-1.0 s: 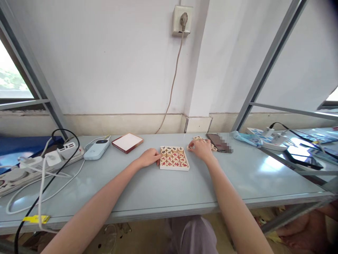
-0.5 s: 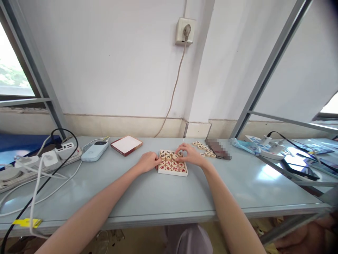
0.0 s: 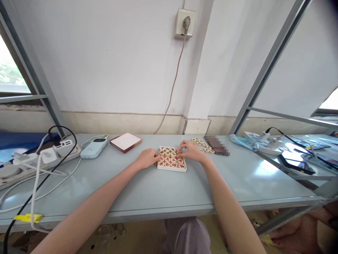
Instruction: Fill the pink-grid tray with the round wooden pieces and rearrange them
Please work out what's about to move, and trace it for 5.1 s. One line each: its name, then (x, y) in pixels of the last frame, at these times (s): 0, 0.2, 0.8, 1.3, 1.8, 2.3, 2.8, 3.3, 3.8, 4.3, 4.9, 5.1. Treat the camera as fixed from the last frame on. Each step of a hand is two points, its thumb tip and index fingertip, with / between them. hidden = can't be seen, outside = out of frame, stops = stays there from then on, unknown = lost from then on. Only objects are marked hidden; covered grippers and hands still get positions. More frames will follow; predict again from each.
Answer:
round wooden chess piece: hidden hidden (182, 143) (176, 149) (175, 149) hidden hidden hidden hidden hidden hidden hidden
round wooden chess piece: hidden hidden hidden hidden hidden (185, 143) (183, 147) (163, 149) (163, 150) hidden hidden hidden
round wooden chess piece: hidden hidden hidden hidden hidden hidden hidden hidden hidden (192, 144) (169, 149) (170, 150)
right hand: (177, 155)/(178, 154) (192, 146)/(190, 144) (183, 145)/(182, 143) (176, 152)/(175, 149) (187, 143)/(184, 141) (185, 147)/(184, 144) (183, 148)/(184, 147) (162, 155)/(159, 148) (171, 147)/(169, 145) (192, 147)/(191, 145) (167, 154)/(167, 151) (168, 153)/(170, 152)

